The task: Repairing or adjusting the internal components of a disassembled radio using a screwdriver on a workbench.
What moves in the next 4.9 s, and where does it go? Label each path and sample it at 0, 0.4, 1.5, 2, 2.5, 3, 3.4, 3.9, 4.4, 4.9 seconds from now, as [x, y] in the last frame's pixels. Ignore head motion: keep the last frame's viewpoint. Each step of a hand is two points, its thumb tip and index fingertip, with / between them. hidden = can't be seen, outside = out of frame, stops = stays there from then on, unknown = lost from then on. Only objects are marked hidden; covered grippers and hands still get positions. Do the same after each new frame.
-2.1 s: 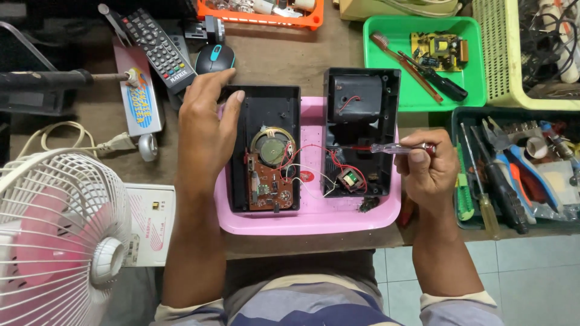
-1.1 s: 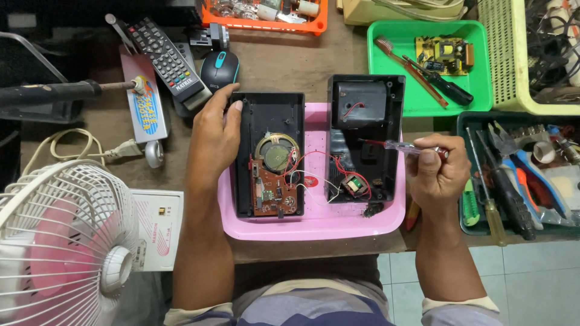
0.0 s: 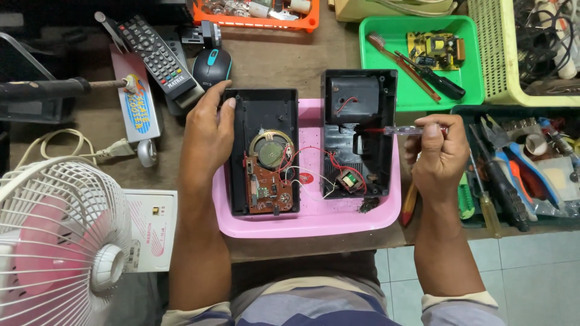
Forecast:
clear-handled tester screwdriver with red shaft: [399, 130] [401, 127] [398, 130] [390, 136] [370, 137] stops
right hand: [435, 123]/[420, 124] [438, 118]/[421, 119] [419, 124]/[416, 122] [412, 133]/[407, 128] [383, 140]/[382, 130] [381, 141]/[381, 129] [378, 142]/[379, 131] [377, 144]/[378, 132] [376, 143]/[378, 132] [381, 141]/[382, 133]

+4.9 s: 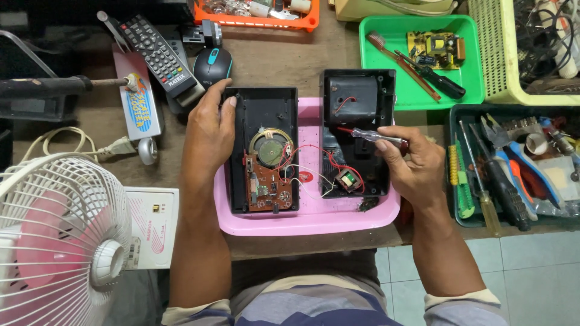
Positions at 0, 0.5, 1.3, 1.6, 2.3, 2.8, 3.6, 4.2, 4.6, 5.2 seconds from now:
clear-handled tester screwdriver with red shaft: [368, 135] [370, 138] [368, 136] [367, 137] [368, 139] [373, 144] [441, 189] [425, 203] [418, 209] [355, 230]
left hand: [231, 95]/[231, 77] [231, 95]/[231, 76] [231, 96]/[231, 78] [231, 96]/[231, 78] [231, 96]/[231, 77] [231, 96]/[231, 78] [238, 181]/[230, 154] [231, 202]/[225, 182] [235, 206]/[231, 191] [244, 209]/[236, 189]
right hand: [381, 139]/[382, 131] [383, 142]/[384, 133] [378, 141]/[380, 131] [379, 141]/[380, 132] [379, 142]/[381, 133] [387, 142]/[386, 136] [469, 168]/[485, 157] [454, 186]/[460, 174] [452, 198]/[461, 184] [383, 236]/[399, 228]

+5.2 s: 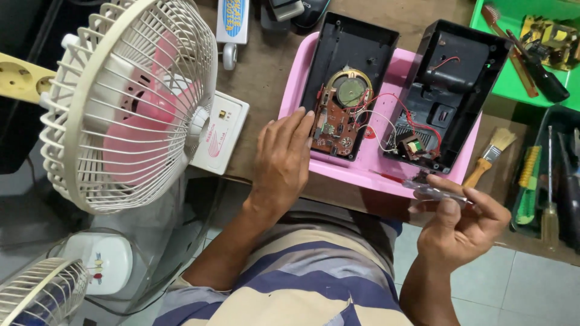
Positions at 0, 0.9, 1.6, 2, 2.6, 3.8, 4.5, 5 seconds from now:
clear-handled tester screwdriver with red shaft: [420, 187] [428, 184] [536, 65] [555, 71] [510, 163] [417, 154] stops
left hand: [308, 140]/[311, 115] [331, 137]/[327, 105] [340, 120]/[333, 82] [338, 116]/[338, 84] [341, 125]/[346, 89] [342, 117]/[348, 93] stops
right hand: [452, 199]/[473, 196] [453, 202]/[476, 199] [511, 79]/[533, 53] [555, 85]/[575, 49] [556, 163]/[550, 156] [457, 163]/[475, 156] stops

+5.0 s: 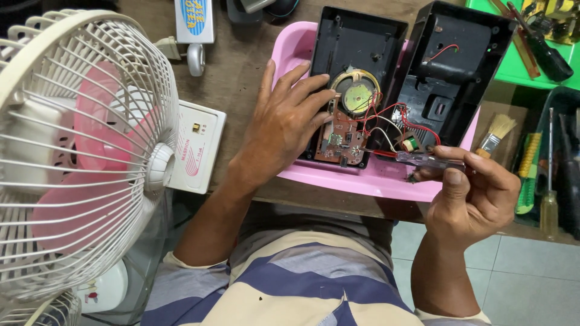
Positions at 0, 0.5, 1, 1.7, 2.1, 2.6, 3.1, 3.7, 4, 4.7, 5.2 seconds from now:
clear-handled tester screwdriver with red shaft: [412, 158] [409, 157] [408, 157] [408, 158] [407, 157] [408, 158] [405, 160] [406, 163] [391, 167] [388, 162] [407, 167]
right hand: [457, 170]/[475, 162] [452, 169]/[470, 161] [451, 170]/[471, 163] [453, 169]/[470, 162] [448, 168]/[468, 160] [453, 168]/[471, 161] [447, 170]/[466, 162] [449, 177]/[468, 167] [433, 181]/[452, 172] [428, 177]/[446, 169] [447, 183]/[466, 177]

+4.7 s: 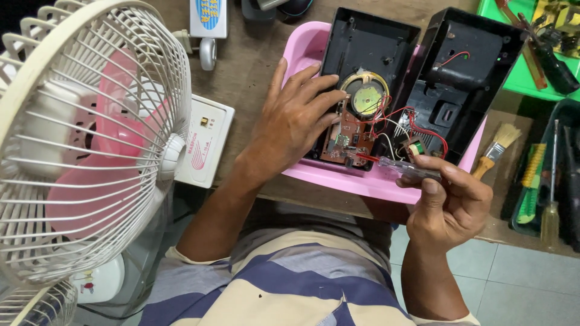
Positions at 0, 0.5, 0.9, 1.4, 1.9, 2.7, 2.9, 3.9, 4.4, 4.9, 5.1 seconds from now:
clear-handled tester screwdriver with red shaft: [394, 165] [413, 171] [410, 171] stops
right hand: [435, 181]/[453, 174] [453, 188]/[472, 183] [451, 188]/[470, 181] [453, 189]/[473, 182] [444, 190]/[472, 186] [444, 189]/[469, 185] [442, 189]/[468, 185] [439, 191]/[467, 188] [435, 193]/[465, 188] [441, 195]/[469, 191] [441, 195]/[468, 191]

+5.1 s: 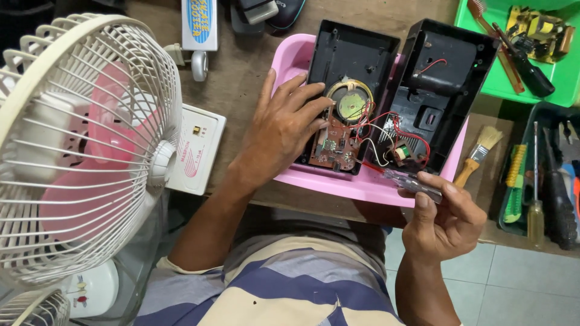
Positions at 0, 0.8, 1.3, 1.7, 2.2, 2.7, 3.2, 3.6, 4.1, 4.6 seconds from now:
right hand: [426, 195]/[450, 191] [421, 192]/[446, 186] [414, 194]/[440, 184] stops

